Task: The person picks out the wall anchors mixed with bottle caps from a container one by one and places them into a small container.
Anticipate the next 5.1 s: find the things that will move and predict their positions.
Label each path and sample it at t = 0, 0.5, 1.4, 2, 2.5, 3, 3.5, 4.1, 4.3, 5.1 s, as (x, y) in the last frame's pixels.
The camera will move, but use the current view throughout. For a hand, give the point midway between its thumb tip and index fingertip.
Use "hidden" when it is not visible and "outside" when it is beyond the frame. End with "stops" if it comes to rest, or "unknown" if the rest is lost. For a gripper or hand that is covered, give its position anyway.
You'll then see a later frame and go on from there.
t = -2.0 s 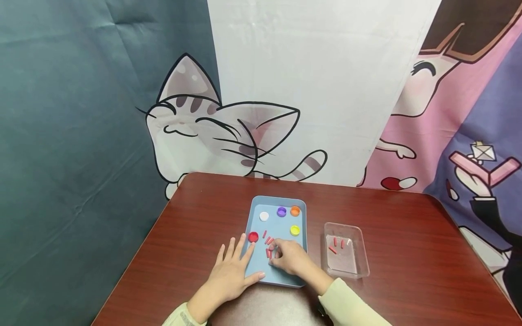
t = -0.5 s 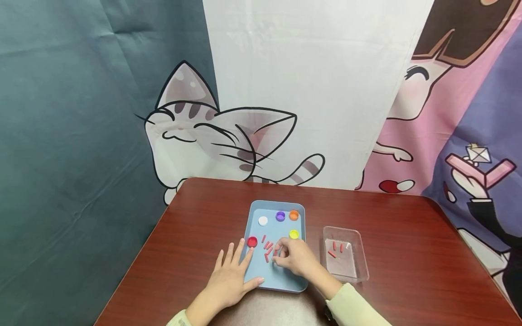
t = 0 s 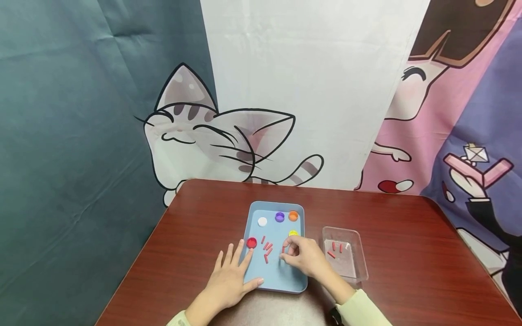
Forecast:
red wall anchor: (283, 250) (293, 251) (314, 248) (329, 248) (342, 247) (348, 245) (341, 256) stops
right hand: (282, 255) (292, 257) (314, 254) (329, 254) (343, 253) (349, 249) (344, 246) (322, 245) (317, 245) (300, 247)

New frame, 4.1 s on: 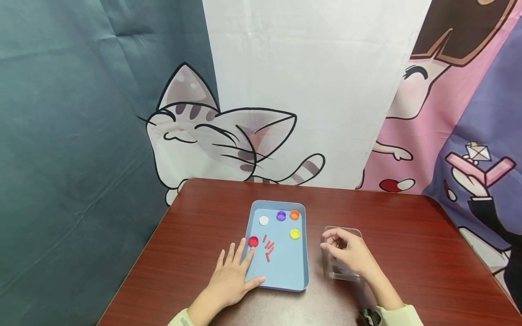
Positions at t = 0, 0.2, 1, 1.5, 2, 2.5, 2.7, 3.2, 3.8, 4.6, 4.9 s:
right hand: (323, 244) (319, 244) (302, 246) (293, 248) (285, 250) (275, 255) (271, 257) (267, 260) stops

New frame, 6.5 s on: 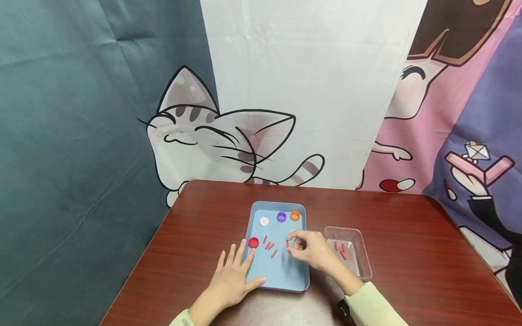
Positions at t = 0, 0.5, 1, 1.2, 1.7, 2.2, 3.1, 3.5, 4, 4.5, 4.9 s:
red wall anchor: (288, 244) (298, 243) (309, 240) (314, 240) (326, 242) (336, 244) (350, 245) (356, 245) (348, 261) stops
right hand: (287, 249) (298, 246) (309, 244) (315, 244) (327, 246) (338, 250) (352, 251) (359, 250) (349, 249) (330, 247) (322, 245)

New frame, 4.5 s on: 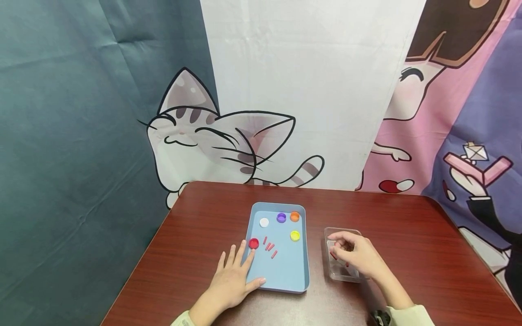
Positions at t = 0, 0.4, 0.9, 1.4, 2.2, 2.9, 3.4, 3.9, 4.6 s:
right hand: (330, 247) (322, 246) (311, 246) (301, 247) (287, 248) (278, 252) (274, 255) stops

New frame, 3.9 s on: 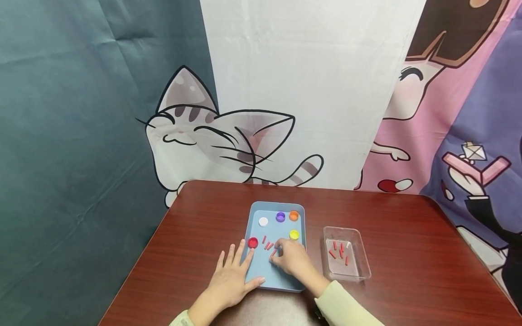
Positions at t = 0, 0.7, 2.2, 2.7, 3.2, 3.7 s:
red wall anchor: (273, 254) (273, 254) (277, 244) (286, 242) (292, 241) (303, 242)
right hand: (273, 255) (273, 258) (278, 250) (286, 247) (292, 246) (303, 247)

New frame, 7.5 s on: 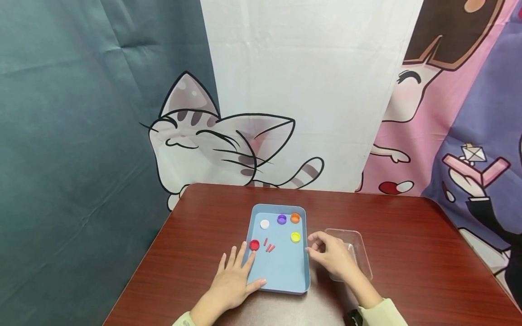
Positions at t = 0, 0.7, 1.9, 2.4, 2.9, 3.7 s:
right hand: (308, 247) (292, 248) (274, 252) (271, 254) stops

